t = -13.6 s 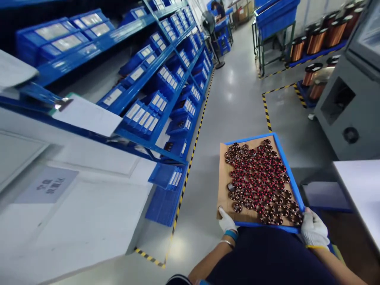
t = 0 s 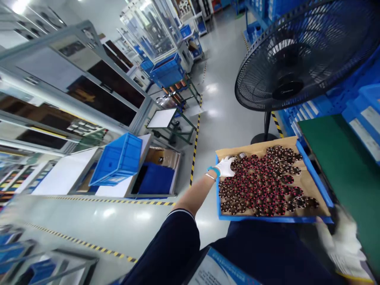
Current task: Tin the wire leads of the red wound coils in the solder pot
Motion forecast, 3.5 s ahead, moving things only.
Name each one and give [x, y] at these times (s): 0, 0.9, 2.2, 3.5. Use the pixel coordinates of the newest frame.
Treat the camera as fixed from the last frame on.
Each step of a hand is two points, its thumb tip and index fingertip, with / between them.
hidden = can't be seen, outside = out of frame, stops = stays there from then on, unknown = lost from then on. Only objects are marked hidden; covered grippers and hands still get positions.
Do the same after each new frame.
handful of dark copper-wound coils: [239, 163] [230, 162] [231, 159] outside
left hand: [233, 174]/[236, 159] [236, 179]/[235, 161] [237, 169]/[235, 158] [310, 221]/[307, 201]
right hand: [318, 220]/[341, 203] [241, 165]/[240, 157] [240, 157]/[242, 155] unknown

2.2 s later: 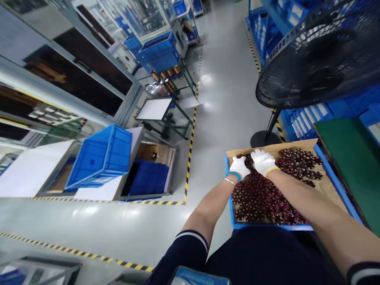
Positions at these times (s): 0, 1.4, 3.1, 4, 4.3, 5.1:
handful of dark copper-wound coils: [249, 162] outside stops
left hand: [249, 171]/[246, 158] [333, 229]/[327, 207] [324, 173]/[315, 164] [298, 169]/[290, 147] [298, 175]/[297, 152] [288, 169]/[292, 155]

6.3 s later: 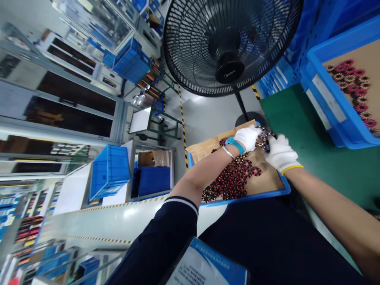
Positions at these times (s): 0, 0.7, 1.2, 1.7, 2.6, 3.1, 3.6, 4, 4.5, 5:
handful of dark copper-wound coils: [264, 140] hidden hidden hidden outside outside outside outside hidden hidden
handful of dark copper-wound coils: hidden hidden hidden hidden [355, 218] [355, 226] [370, 234] outside hidden hidden

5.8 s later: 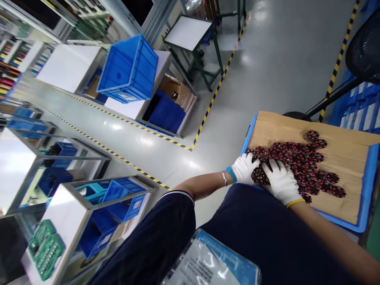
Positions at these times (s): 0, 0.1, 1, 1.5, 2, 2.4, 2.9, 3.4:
handful of dark copper-wound coils: [260, 173] [261, 173] [264, 168] [263, 163] [262, 161] [266, 158] [291, 160] outside
left hand: [259, 182]/[259, 161] [259, 181]/[259, 162] [261, 177]/[263, 157] [257, 172]/[264, 153] [258, 170]/[264, 151] [262, 170]/[265, 146] [280, 174]/[290, 145] [379, 282]/outside
right hand: [263, 181]/[263, 164] [263, 181]/[264, 164] [265, 174]/[268, 160] [263, 170]/[268, 158] [262, 168]/[267, 155] [265, 165]/[269, 149] [285, 169]/[296, 151] [374, 273]/outside

